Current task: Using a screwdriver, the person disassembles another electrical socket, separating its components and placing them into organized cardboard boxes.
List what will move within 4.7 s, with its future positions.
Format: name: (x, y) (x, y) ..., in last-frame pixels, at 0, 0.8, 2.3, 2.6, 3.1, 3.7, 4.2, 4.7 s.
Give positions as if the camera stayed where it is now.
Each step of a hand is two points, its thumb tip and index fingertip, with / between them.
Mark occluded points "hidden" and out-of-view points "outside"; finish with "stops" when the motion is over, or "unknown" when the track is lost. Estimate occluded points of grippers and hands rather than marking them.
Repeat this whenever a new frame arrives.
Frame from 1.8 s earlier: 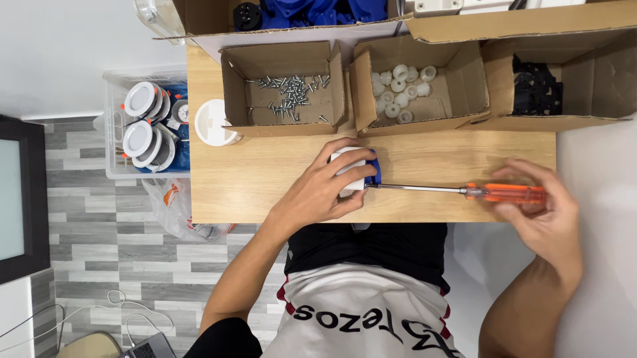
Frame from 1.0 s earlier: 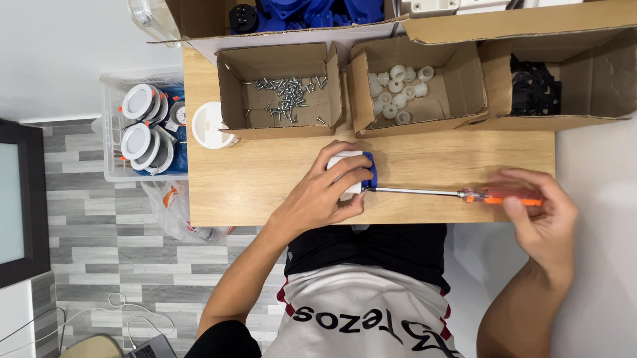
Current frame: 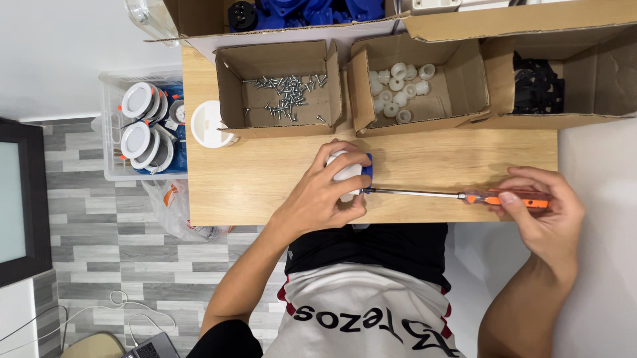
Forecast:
orange-handled screwdriver: (459, 196) (457, 198) (461, 200) (462, 193) (468, 188) (468, 181) (475, 176) (458, 169)
white square socket housing: (345, 174) (345, 175) (346, 175) (346, 177) (344, 181) (349, 186) (345, 194) (339, 188)
blue flip-lid socket with black back: (366, 171) (366, 172) (366, 172) (366, 173) (364, 180) (367, 184) (365, 191) (364, 189)
small metal screw: (364, 190) (363, 191) (367, 191) (367, 189) (370, 183) (367, 179) (344, 156) (311, 124)
left hand: (360, 191)/(367, 184) (357, 190)/(365, 189) (358, 189)/(367, 193) (357, 190)/(367, 192) (356, 196)/(364, 194) (365, 195)/(366, 190) (366, 196)/(361, 194) (308, 126)/(304, 126)
right hand: (504, 192)/(512, 174) (503, 198)/(502, 193) (503, 204)/(503, 194) (502, 213)/(516, 215) (515, 204)/(524, 194) (501, 215)/(515, 204) (513, 213)/(532, 206) (483, 205)/(499, 189)

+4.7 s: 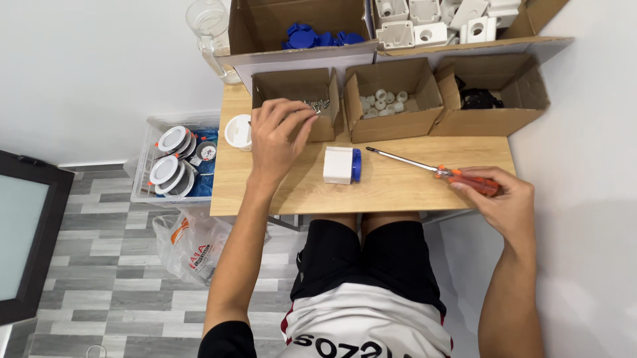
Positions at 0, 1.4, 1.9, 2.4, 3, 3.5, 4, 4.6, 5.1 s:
orange-handled screwdriver: (434, 170) (424, 173) (424, 173) (424, 173) (424, 173) (424, 173) (424, 173) (421, 180) (429, 244)
blue flip-lid socket with black back: (356, 165) (355, 171) (362, 171) (370, 173) (395, 158) (417, 186) (399, 199) (353, 202) (357, 199)
thin black gasket: hidden (350, 174) (358, 173) (366, 177) (385, 156) hidden hidden hidden hidden
left hand: (315, 116)/(312, 113) (341, 161)/(351, 154) (352, 161)/(357, 152) (360, 163)/(365, 161) (381, 153)/(387, 152) (468, 87)/(467, 92) (405, 226)/(389, 180) (344, 222)/(349, 186) (343, 206)/(360, 185)
right hand: (454, 188)/(464, 173) (356, 195)/(357, 152) (354, 191)/(363, 153) (358, 192)/(376, 157) (370, 175)/(405, 145) (391, 199)/(433, 171) (385, 219)/(420, 192) (431, 191)/(430, 178) (435, 271)/(434, 237)

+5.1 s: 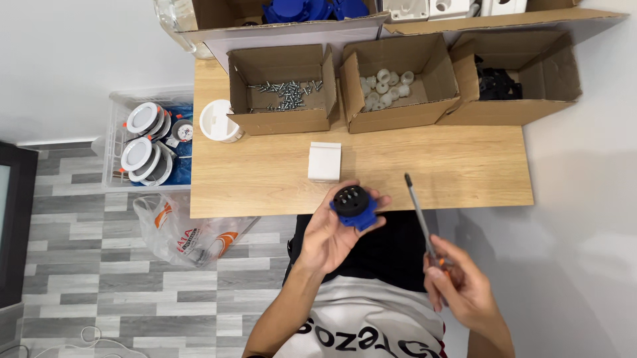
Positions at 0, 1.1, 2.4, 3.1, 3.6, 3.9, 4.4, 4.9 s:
orange-handled screwdriver: (428, 242) (395, 261) (388, 261) (381, 269) (385, 265) (380, 269) stops
blue flip-lid socket with black back: (353, 207) (344, 206) (340, 206) (334, 204) (338, 206) stops
left hand: (337, 213)/(357, 185) (335, 200)/(343, 195) (335, 200)/(341, 196) (327, 202)/(333, 196) (331, 204)/(338, 199) (329, 204)/(335, 199) (327, 202)/(333, 196) (336, 201)/(341, 195)
right hand: (435, 274)/(435, 238) (402, 290)/(398, 259) (392, 283)/(389, 264) (388, 296)/(386, 269) (390, 281)/(387, 267) (388, 298)/(385, 266) (386, 290)/(384, 266) (383, 293)/(384, 263)

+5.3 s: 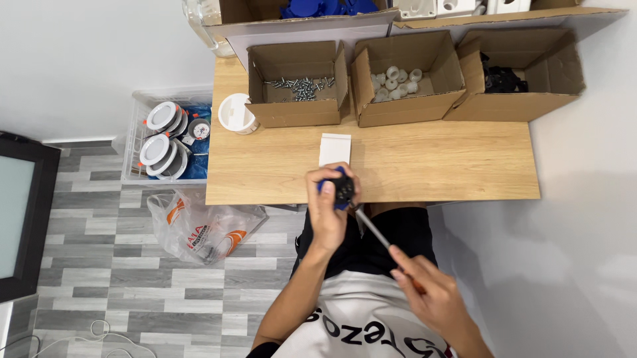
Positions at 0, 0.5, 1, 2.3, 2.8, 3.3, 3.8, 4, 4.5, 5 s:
orange-handled screwdriver: (390, 249) (431, 190) (411, 158) (405, 160) stops
blue flip-lid socket with black back: (337, 189) (328, 183) (332, 130) (387, 57) outside outside outside outside outside outside
left hand: (330, 185)/(336, 178) (312, 189)/(325, 159) (329, 146)/(327, 107) (345, 25)/outside outside outside outside outside outside outside
right hand: (395, 275)/(392, 250) (442, 207)/(443, 194) (414, 172)/(416, 161) (386, 86)/(406, 8) outside outside (407, 39)/outside (374, 51)/outside outside outside

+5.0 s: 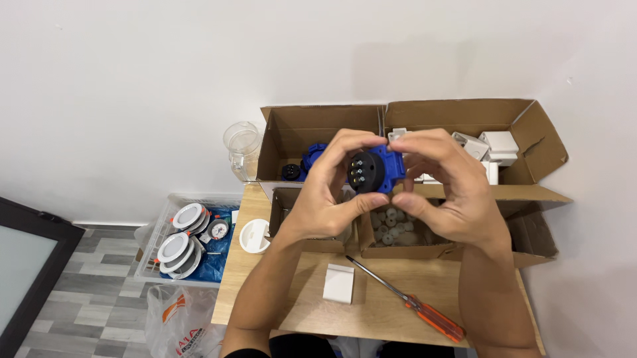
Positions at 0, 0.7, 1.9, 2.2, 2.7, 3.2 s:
left hand: (385, 195)/(382, 143) (373, 178)/(366, 140) (386, 206)/(375, 141) (379, 196)/(377, 148) (372, 180)/(372, 150) (386, 198)/(374, 154)
right hand: (398, 195)/(397, 145) (405, 168)/(400, 150) (396, 188)/(408, 159) (391, 190)/(402, 177) (372, 191)/(400, 139) (366, 190)/(389, 152)

